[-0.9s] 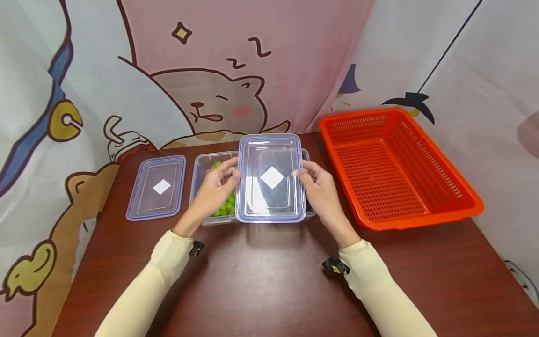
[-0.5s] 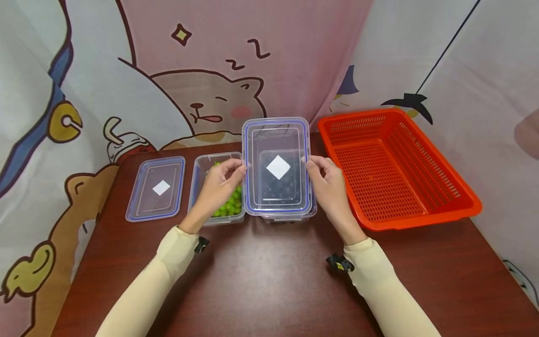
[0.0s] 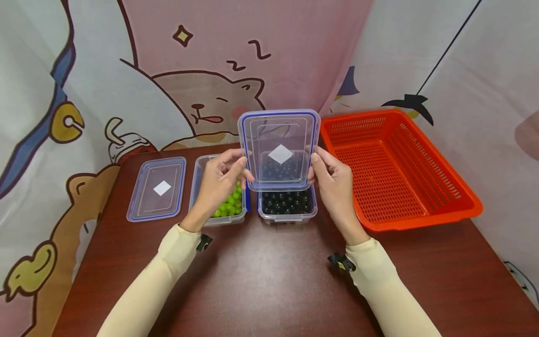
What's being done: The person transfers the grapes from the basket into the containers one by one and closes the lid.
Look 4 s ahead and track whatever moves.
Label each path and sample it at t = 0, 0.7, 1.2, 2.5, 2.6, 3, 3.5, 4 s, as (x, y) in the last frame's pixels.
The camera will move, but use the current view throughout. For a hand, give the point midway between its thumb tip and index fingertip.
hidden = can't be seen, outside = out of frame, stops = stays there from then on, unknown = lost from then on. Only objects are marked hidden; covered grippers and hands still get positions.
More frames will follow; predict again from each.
clear plastic lid with blue rim: (280, 153) (281, 163) (280, 172) (285, 182) stops
left hand: (255, 157) (253, 158) (258, 167) (271, 179) stops
right hand: (316, 151) (316, 160) (313, 169) (314, 174) stops

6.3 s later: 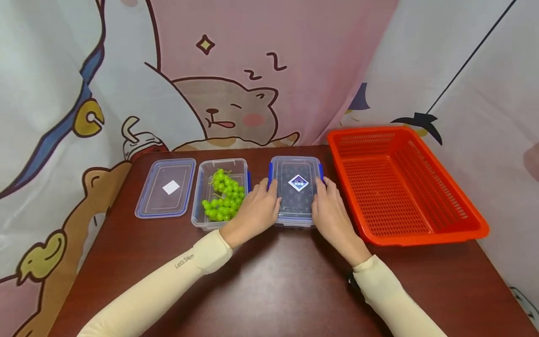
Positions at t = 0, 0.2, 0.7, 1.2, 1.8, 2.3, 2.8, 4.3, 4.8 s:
left hand: (284, 188) (286, 191) (276, 190) (242, 179) (209, 174) (190, 174) (176, 177) (153, 189) (148, 189)
right hand: (322, 187) (320, 189) (302, 186) (290, 179) (276, 175) (258, 177) (253, 179) (237, 186) (229, 183)

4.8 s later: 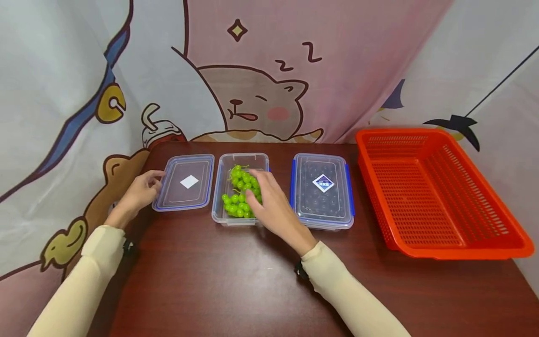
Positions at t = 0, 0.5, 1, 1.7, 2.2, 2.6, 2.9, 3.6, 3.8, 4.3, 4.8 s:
clear plastic lid with blue rim: (185, 182) (178, 171) (192, 172) (216, 173) (226, 175) (230, 171) (234, 167) (235, 149) (235, 148) (228, 155) (236, 168)
left hand: (167, 180) (160, 171) (171, 169) (196, 167) (206, 167) (206, 164) (212, 168) (210, 155) (211, 153) (210, 154) (215, 160)
right hand: (252, 180) (252, 178) (251, 178) (250, 174) (259, 175) (263, 172) (270, 167) (272, 160) stops

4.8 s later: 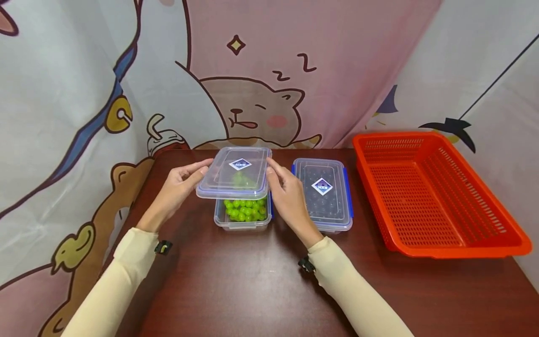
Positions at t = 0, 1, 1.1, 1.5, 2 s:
clear plastic lid with blue rim: (237, 171) (242, 188) stops
left hand: (216, 166) (226, 185) stops
right hand: (272, 163) (267, 181) (268, 182) (270, 186) (271, 187)

